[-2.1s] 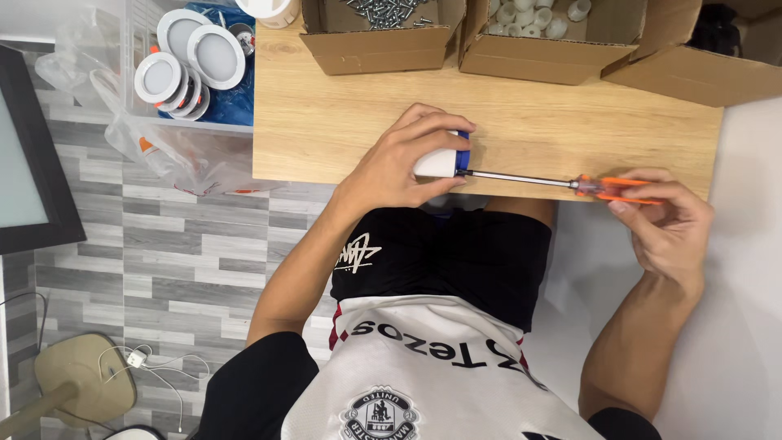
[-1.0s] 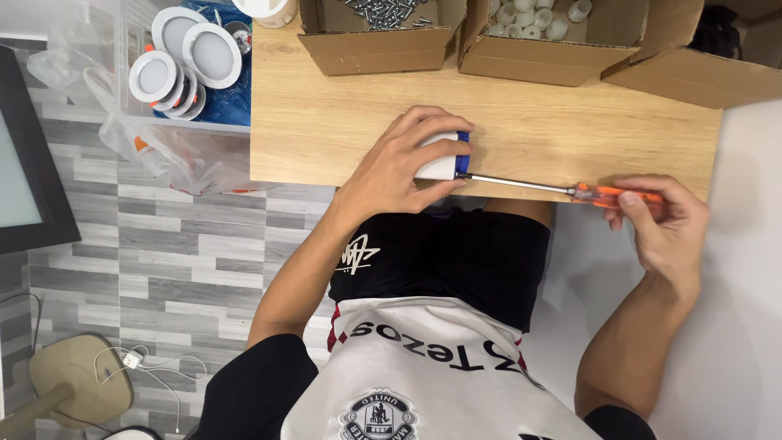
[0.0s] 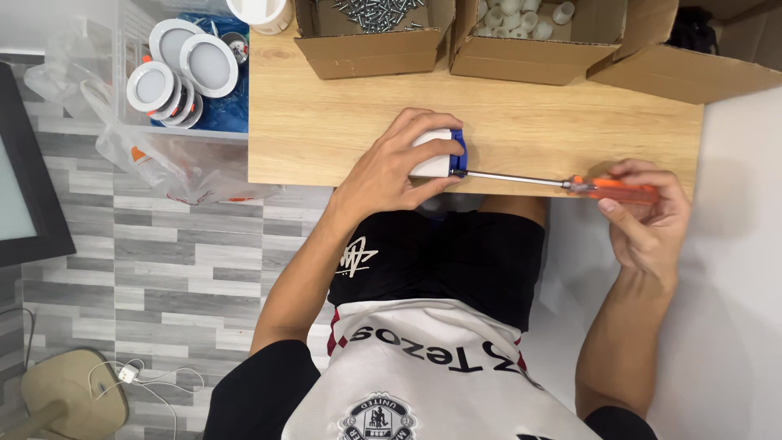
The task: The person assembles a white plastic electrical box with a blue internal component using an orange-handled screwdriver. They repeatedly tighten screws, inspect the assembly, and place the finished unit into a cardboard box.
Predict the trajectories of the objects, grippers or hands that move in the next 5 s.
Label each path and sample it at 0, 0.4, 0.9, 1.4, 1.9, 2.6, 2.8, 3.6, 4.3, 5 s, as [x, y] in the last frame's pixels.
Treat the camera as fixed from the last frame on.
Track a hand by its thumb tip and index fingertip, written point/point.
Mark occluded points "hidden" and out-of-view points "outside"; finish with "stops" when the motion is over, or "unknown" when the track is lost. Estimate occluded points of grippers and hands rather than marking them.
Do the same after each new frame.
orange-handled screwdriver: [572, 185] [569, 188] [564, 194] [569, 185] [569, 177] [567, 178] [566, 184] [567, 176] [580, 180] [610, 171]
white plastic electrical box: [430, 154] [430, 154] [431, 152] [432, 150] [425, 139] [429, 142] [428, 143] [427, 140] [427, 139] [421, 132]
blue socket insert with black core: [458, 153] [459, 154] [461, 152] [460, 148] [454, 136] stops
left hand: [461, 176]/[461, 156] [460, 174]/[463, 159] [458, 171]/[464, 157] [456, 169]/[463, 153] [453, 160]/[453, 145] [444, 163]/[455, 144] [444, 163]/[455, 144] [448, 158]/[451, 144] [451, 160]/[444, 159] [410, 12]/[397, 4]
right hand: [603, 204]/[628, 185] [609, 191]/[612, 184] [615, 186]/[602, 194] [603, 197]/[606, 168] [595, 197]/[624, 170] [598, 199]/[606, 159] [606, 182]/[606, 175] [596, 199]/[618, 162] [599, 197]/[623, 173] [627, 194]/[664, 173]

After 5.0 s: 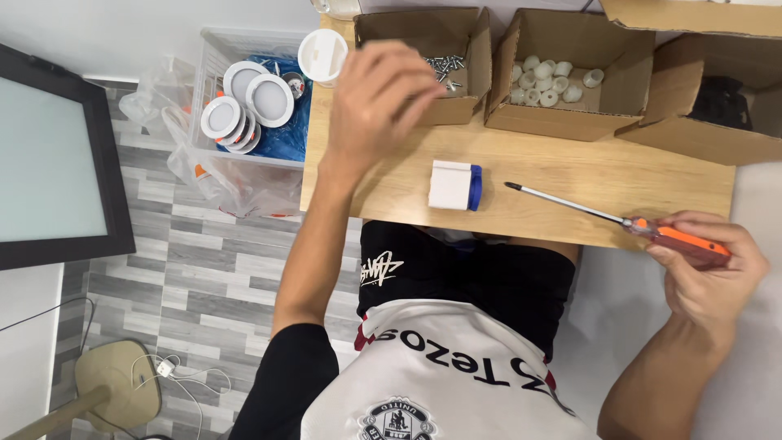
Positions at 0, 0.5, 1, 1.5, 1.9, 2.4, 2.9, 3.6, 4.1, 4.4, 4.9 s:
orange-handled screwdriver: [631, 224] [626, 224] [616, 231] [598, 221] [587, 219] [582, 226] stops
left hand: [447, 90]/[436, 85] [477, 228]/[485, 188] [476, 187]/[477, 172] [484, 208]/[480, 162] [479, 201]/[475, 173] [470, 205]/[474, 187] stops
right hand: [647, 247]/[685, 230] [666, 242]/[687, 226] [660, 247]/[676, 235] [646, 235]/[654, 224] [634, 231]/[642, 220] [634, 236]/[626, 222] [617, 240]/[627, 225] [618, 237]/[622, 218] [622, 217]/[603, 229] [611, 242]/[634, 225] [629, 225]/[628, 213]

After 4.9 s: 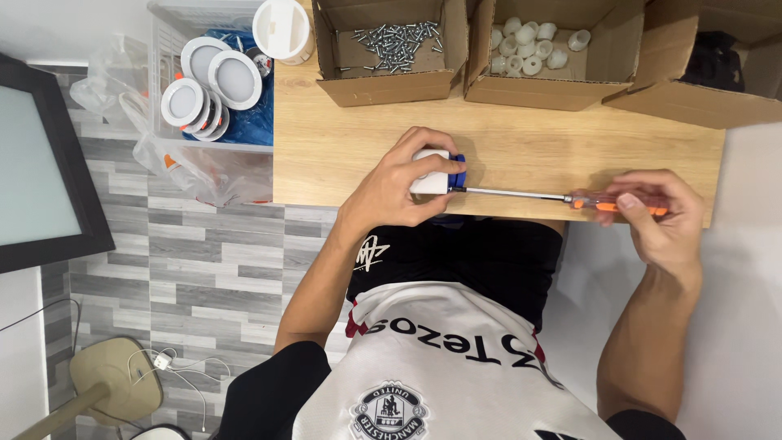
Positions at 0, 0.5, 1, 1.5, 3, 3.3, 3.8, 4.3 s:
orange-handled screwdriver: [572, 199] [573, 196] [573, 193] [573, 191] [568, 202] [577, 198] [595, 204] [602, 200]
left hand: [451, 188]/[462, 169] [451, 188]/[463, 167] [459, 188]/[460, 167] [450, 188]/[458, 168] [450, 189]/[459, 168] [451, 188]/[457, 171] [466, 186]/[453, 186] [454, 161]/[456, 162]
right hand: [620, 195]/[619, 183] [625, 183]/[609, 183] [604, 220]/[625, 176] [609, 206]/[623, 192] [616, 192]/[603, 200] [612, 216]/[638, 195] [623, 224]/[643, 202] [629, 220]/[648, 203]

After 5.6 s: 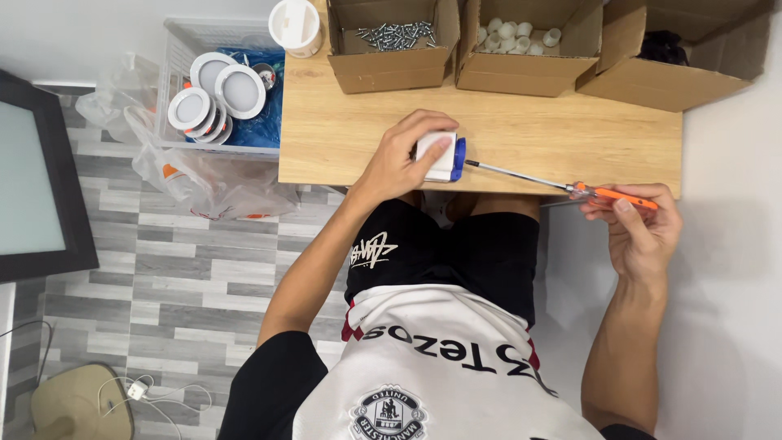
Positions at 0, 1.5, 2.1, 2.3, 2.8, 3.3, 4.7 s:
orange-handled screwdriver: [574, 188] [565, 188] [566, 197] [565, 199] [564, 200] [558, 196] [560, 189]
left hand: [448, 140]/[456, 128] [469, 186]/[469, 145] stops
right hand: [617, 202]/[620, 193] [613, 195]/[611, 191] [619, 195]/[602, 207] [624, 191]/[596, 216] [610, 186]/[598, 217] [596, 202]/[594, 194] [595, 195]/[599, 185]

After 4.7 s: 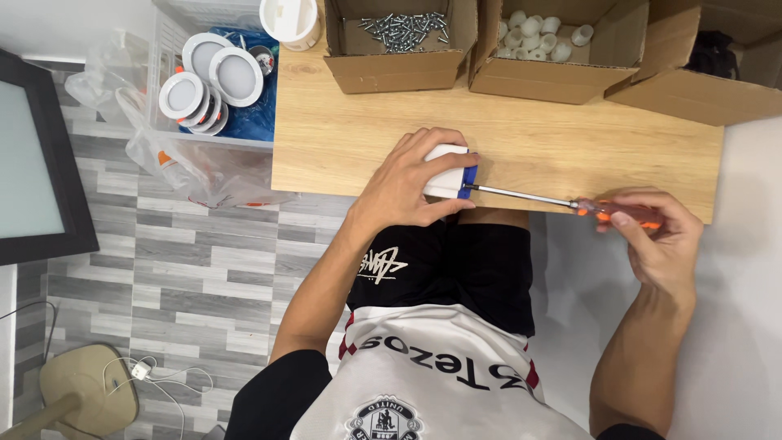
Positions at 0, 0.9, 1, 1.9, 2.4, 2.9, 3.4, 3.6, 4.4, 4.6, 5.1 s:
orange-handled screwdriver: [577, 205] [576, 205] [574, 209] [577, 204] [575, 210] [575, 208] [577, 209] [574, 214] [585, 215] [593, 212] [541, 188]
white plastic electrical box: [445, 171] [444, 172] [444, 173] [444, 173] [444, 173] [446, 172] [447, 171] [447, 170] [449, 171] [449, 172] [462, 187]
small silver screw: hidden hidden hidden [465, 186] [468, 187] [468, 187] [470, 187] [470, 187] [470, 182] [482, 171] [460, 142]
left hand: [475, 203]/[477, 162] [475, 204]/[477, 163] [474, 204]/[477, 163] [475, 202]/[477, 164] [476, 203]/[476, 163] [476, 202]/[476, 162] [478, 201]/[479, 161] [478, 201]/[479, 161] [479, 201]/[481, 161] [481, 201]/[476, 140] [461, 147]/[485, 136]
right hand: [615, 215]/[620, 204] [600, 232]/[619, 196] [620, 208]/[599, 206] [610, 222]/[625, 206] [617, 216]/[616, 209] [624, 223]/[619, 195] [602, 236]/[633, 213] [619, 222]/[612, 212] [617, 239]/[633, 227] [625, 240]/[642, 233] [572, 221]/[583, 213]

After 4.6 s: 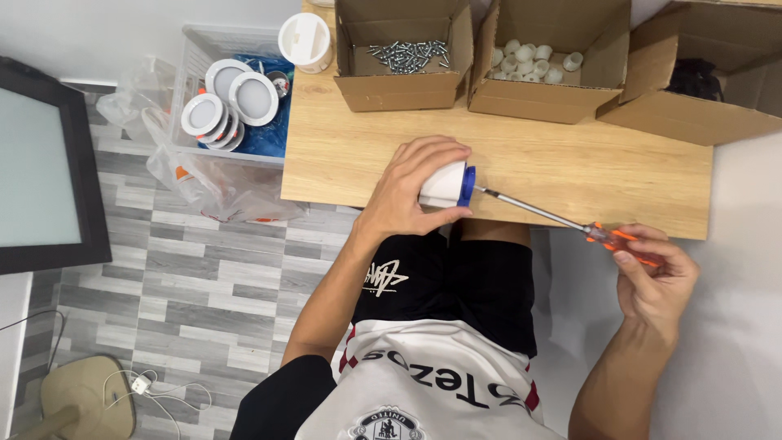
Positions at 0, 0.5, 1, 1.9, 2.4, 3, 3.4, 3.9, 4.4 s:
orange-handled screwdriver: [590, 231] [538, 207] [566, 200] [524, 156] stops
white plastic electrical box: [442, 183] [450, 194] [450, 194] [447, 186] [443, 179] [422, 149] stops
blue socket insert with black core: [467, 187] [470, 193] [470, 193] [469, 190] [466, 184] [484, 181] [489, 185] [498, 184] [498, 183]
thin black gasket: hidden hidden hidden hidden hidden hidden [490, 182] [503, 181] [625, 109]
small silver screw: [479, 188] [450, 154] [417, 22] hidden hidden hidden hidden hidden hidden
left hand: [473, 211]/[468, 155] [449, 158]/[472, 149] [425, 33]/[413, 16] [461, 163]/[470, 153] [448, 153]/[460, 152] [484, 220]/[490, 173] [484, 214]/[495, 175] [496, 197]/[489, 198] [610, 98]/[598, 97]
right hand: [618, 256]/[633, 248] [564, 235]/[575, 228] [593, 233]/[607, 230] [524, 182]/[532, 168] [455, 211]/[471, 160] [468, 207]/[494, 154] [478, 216]/[499, 156] [482, 214]/[506, 155] [480, 209]/[501, 162]

